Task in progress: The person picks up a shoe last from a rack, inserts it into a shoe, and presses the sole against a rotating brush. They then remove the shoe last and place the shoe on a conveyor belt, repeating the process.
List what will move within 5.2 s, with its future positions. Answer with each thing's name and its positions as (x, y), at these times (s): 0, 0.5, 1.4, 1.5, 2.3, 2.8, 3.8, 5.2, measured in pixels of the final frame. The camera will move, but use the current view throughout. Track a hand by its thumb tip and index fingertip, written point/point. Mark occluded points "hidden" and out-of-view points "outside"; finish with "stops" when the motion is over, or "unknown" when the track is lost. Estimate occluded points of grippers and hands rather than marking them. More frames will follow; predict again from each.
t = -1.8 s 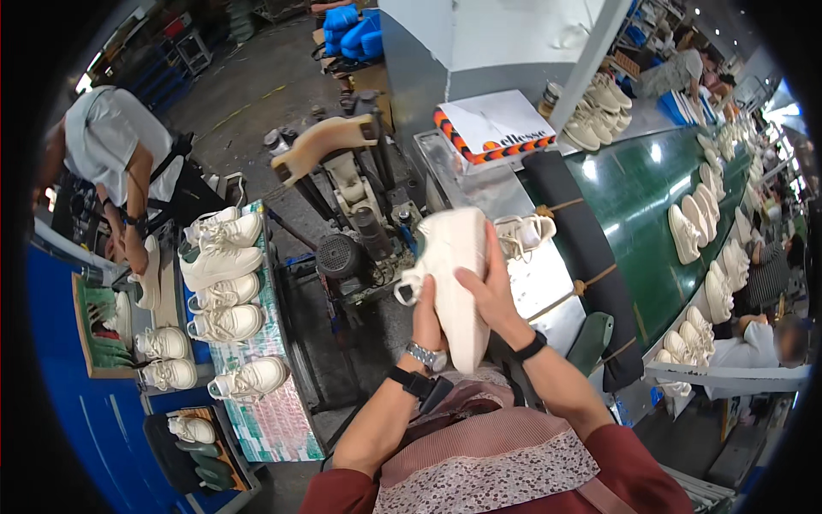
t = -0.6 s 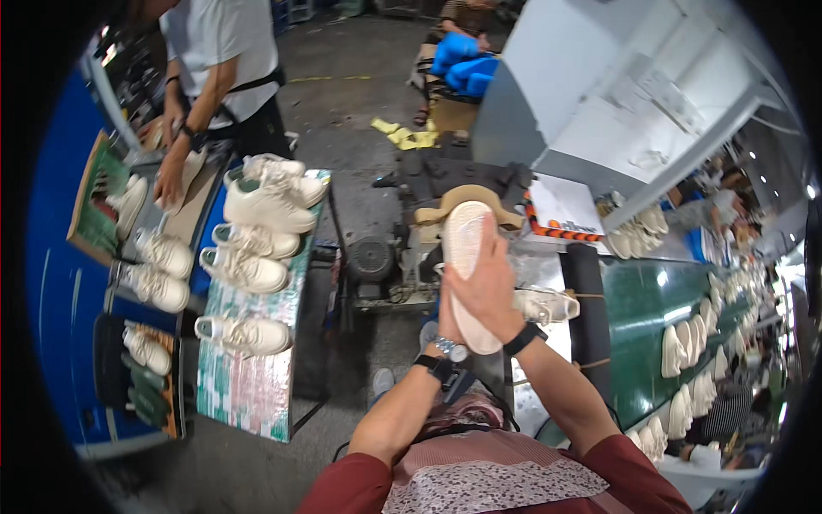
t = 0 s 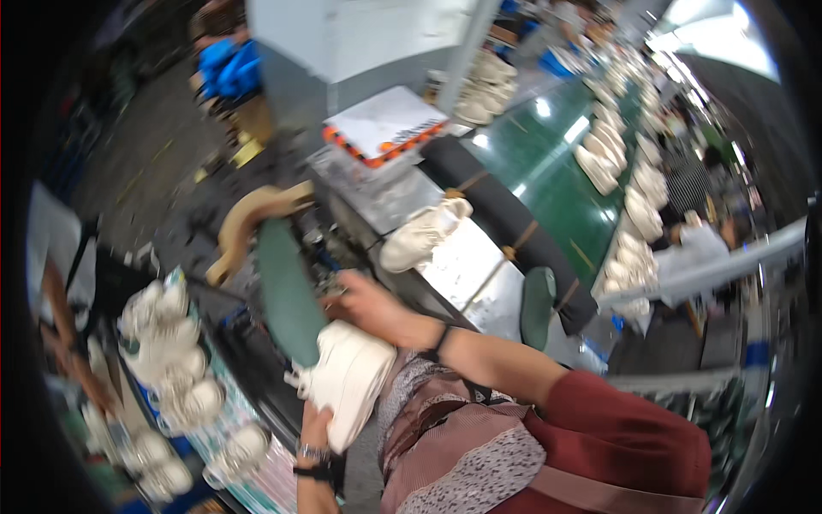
white sneaker: (347, 379) (395, 352) (535, 220) (542, 226) hidden hidden hidden (539, 190)
white sneaker: (424, 235) (424, 235) (561, 198) (568, 205) hidden hidden hidden (561, 177)
green shoe last: (288, 289) (475, 256) (542, 310) (545, 314) outside hidden hidden hidden
green shoe last: (537, 306) (537, 306) (522, 310) (525, 315) outside hidden hidden hidden
white sneaker: (236, 455) (236, 455) (236, 455) (236, 455) (236, 455) (236, 455) (236, 455) (296, 411)
green shoe last: hidden hidden hidden hidden hidden hidden (226, 468) (290, 416)
white sneaker: hidden hidden hidden hidden hidden hidden (202, 422) (448, 280)
green shoe last: hidden hidden hidden hidden hidden hidden (178, 427) (441, 263)
left hand: (328, 407)/(327, 382) (388, 362)/(370, 334) (509, 206)/(510, 183) (516, 202)/(518, 178) outside/(531, 513) (526, 456)/(523, 444) (313, 508)/(307, 507) (336, 440)/(330, 444)
right hand: (342, 278)/(319, 291) (459, 306)/(477, 259) (502, 282)/(510, 285) (504, 281)/(512, 283) outside unknown

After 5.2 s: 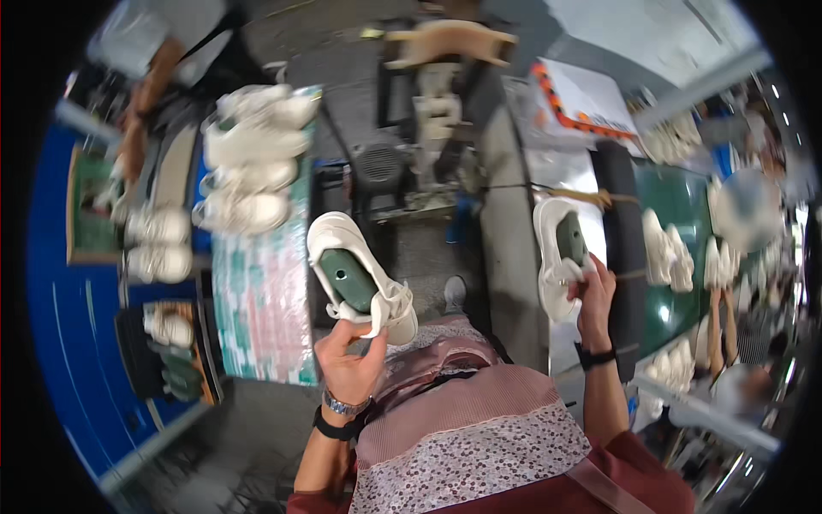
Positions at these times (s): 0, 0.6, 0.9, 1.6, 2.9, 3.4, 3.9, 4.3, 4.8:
white sneaker: (362, 278) (510, 251) (498, 245) (507, 211) (487, 176) (488, 186) (499, 178) (492, 239) (417, 287)
green shoe last: (347, 279) (481, 236) (478, 236) (471, 177) hidden hidden hidden (467, 151) (449, 180)
white sneaker: (561, 257) (589, 242) (578, 233) (583, 251) stops
green shoe last: (570, 239) (595, 236) (586, 226) (604, 224) stops
left hand: (382, 330)/(373, 329) (499, 293)/(492, 287) (496, 291)/(490, 287) (470, 216)/(460, 221) (461, 192)/(492, 183) (470, 207)/(494, 201) (498, 215)/(505, 199) (490, 278)/(482, 239) (403, 323)/(387, 287)
right hand: (584, 273)/(580, 253) (606, 273)/(608, 251) (604, 261)/(601, 241) (540, 197)/(512, 172) (472, 179)/(503, 115) (480, 181)/(528, 129) (437, 118)/(467, 115) (482, 179)/(492, 131) (473, 161)/(445, 157)

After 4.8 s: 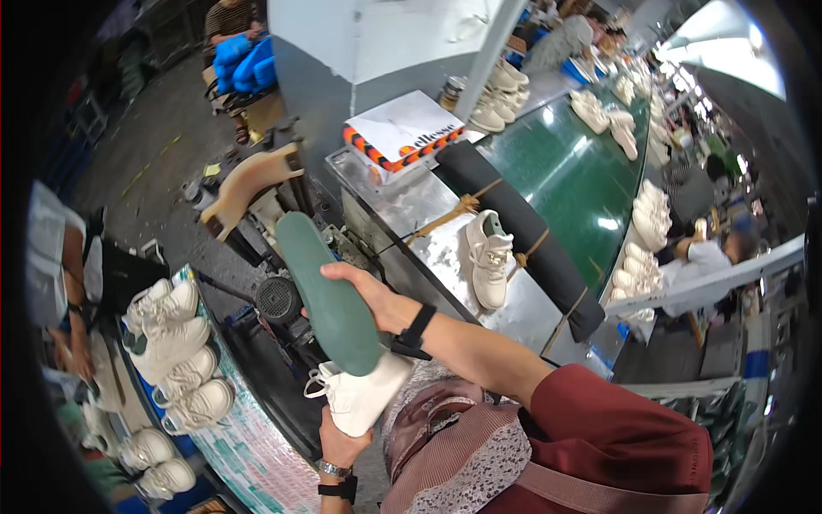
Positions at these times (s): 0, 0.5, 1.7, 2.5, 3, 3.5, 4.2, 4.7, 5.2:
white sneaker: (363, 389) (449, 224) stops
green shoe last: (327, 296) (547, 316) (551, 308) stops
white sneaker: (488, 258) (488, 258) (488, 258) (488, 258) (488, 258) (488, 258) (499, 247) (401, 259) (336, 266)
green shoe last: (491, 226) (491, 226) (491, 226) hidden hidden hidden (511, 228) (350, 242) (340, 246)
left hand: (374, 420)/(343, 400) (438, 272)/(436, 244) (382, 470)/(371, 467) (419, 452)/(410, 449) (415, 458)/(406, 456) (411, 456)/(394, 453) (521, 260)/(518, 255) (363, 277)/(362, 269) (315, 274)/(327, 263)
right hand: (332, 274)/(314, 277) (543, 318)/(566, 296) (309, 284)/(310, 253) (350, 287)/(345, 285) (338, 284)/(347, 277) (332, 311)/(336, 287) (559, 298)/(550, 295) (414, 267)/(417, 204) (311, 290)/(309, 219)

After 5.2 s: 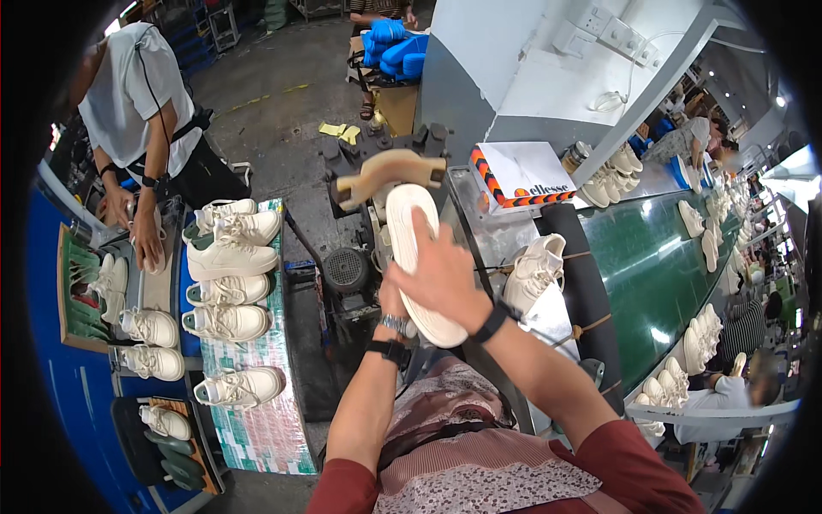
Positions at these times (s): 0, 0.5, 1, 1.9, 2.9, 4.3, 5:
white sneaker: (534, 272) (534, 272) (534, 272) (524, 245) hidden hidden hidden
green shoe last: (591, 374) (591, 374) (591, 374) (591, 374) (554, 504) hidden hidden
white sneaker: (421, 263) (421, 274) (416, 339) (506, 281) hidden hidden hidden
green shoe last: (438, 248) (428, 247) (417, 246) (597, 378) (549, 510) hidden hidden
white sneaker: hidden hidden hidden hidden hidden (219, 365) (235, 350)
green shoe last: hidden hidden hidden hidden hidden (191, 361) (225, 337)
left hand: (397, 263)/(410, 258) (391, 271)/(424, 260) (390, 336)/(421, 331) (541, 281)/(526, 261) (551, 467)/(533, 464) outside (247, 400)/(244, 410)
right hand: (398, 274)/(423, 214) (405, 290)/(433, 231) (485, 298)/(494, 273) (581, 393)/(611, 391) outside/(544, 503) (287, 422)/(287, 407) (255, 338)/(261, 351)

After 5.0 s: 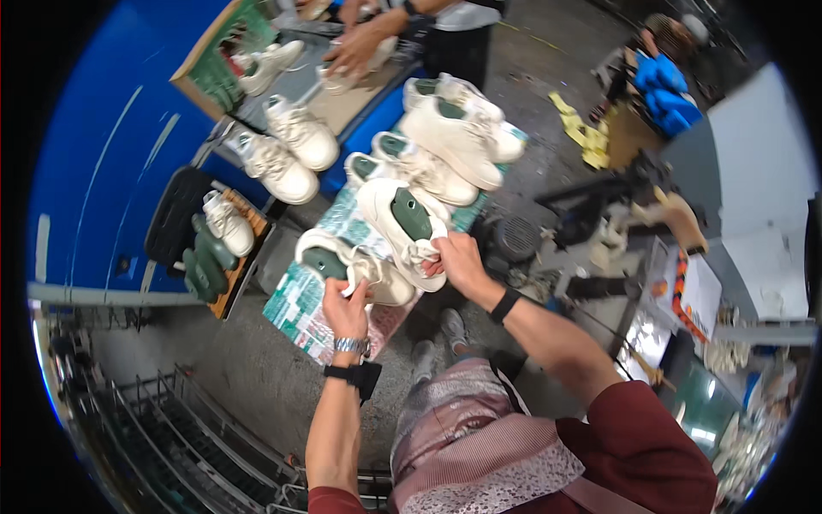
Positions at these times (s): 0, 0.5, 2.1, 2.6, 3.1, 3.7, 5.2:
white sneaker: (355, 267) (537, 345) (626, 326) (619, 331) (484, 369) (645, 370) (645, 370)
green shoe last: (325, 262) (536, 337) hidden hidden (631, 316) (570, 478) (596, 485)
white sneaker: (405, 231) (611, 381) (627, 422) (627, 422) (627, 422) (627, 422) (622, 325)
green shoe last: (411, 215) (630, 384) (647, 414) (647, 414) (647, 414) (647, 414) hidden
left hand: (365, 281)/(353, 287) (514, 389)/(505, 390) (607, 321)/(630, 336) (594, 330)/(605, 335) (467, 380)/(472, 354) (621, 420)/(643, 402) (593, 322)/(605, 335)
right hand: (437, 239)/(427, 253) (626, 415)/(615, 412) (635, 318)/(684, 290) (624, 340)/(684, 326) (652, 314)/(625, 300) (566, 478)/(580, 485) (613, 332)/(669, 291)

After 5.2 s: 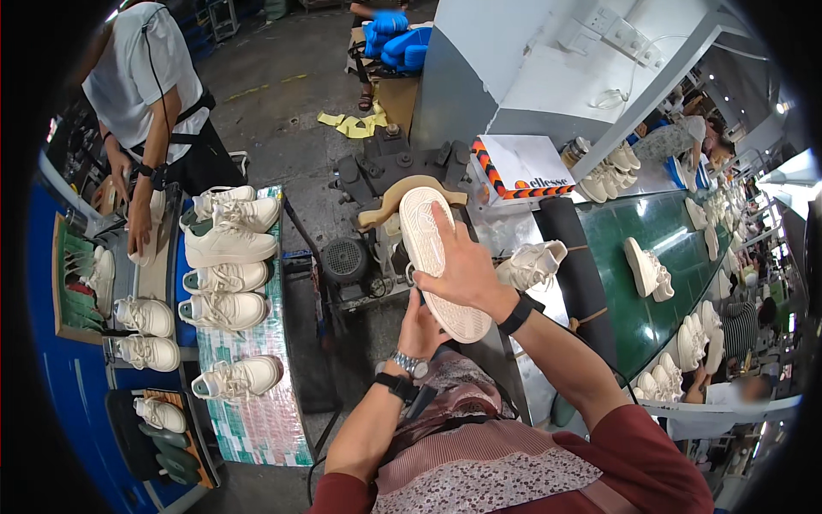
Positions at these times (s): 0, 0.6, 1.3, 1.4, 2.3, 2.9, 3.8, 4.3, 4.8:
green shoe last: (563, 409) (563, 409) (563, 409) (563, 409) (575, 382) outside hidden hidden hidden
white sneaker: (443, 263) (437, 277) (469, 341) (484, 329) (531, 274) hidden hidden hidden hidden
green shoe last: hidden hidden (536, 301) (559, 314) (539, 372) (490, 506) hidden hidden hidden
left hand: (413, 283)/(445, 281) (398, 284)/(438, 269) (467, 351)/(463, 326) (480, 342)/(476, 317) (553, 272)/(547, 258) (589, 406)/(598, 402) (484, 494)/(483, 496) outside (238, 377)/(225, 382)
right hand: (420, 281)/(442, 206) (419, 298)/(466, 230) (555, 345)/(603, 316) (569, 354)/(615, 332) (561, 356)/(563, 361) outside outside (260, 375)/(263, 363) (207, 330)/(231, 336)

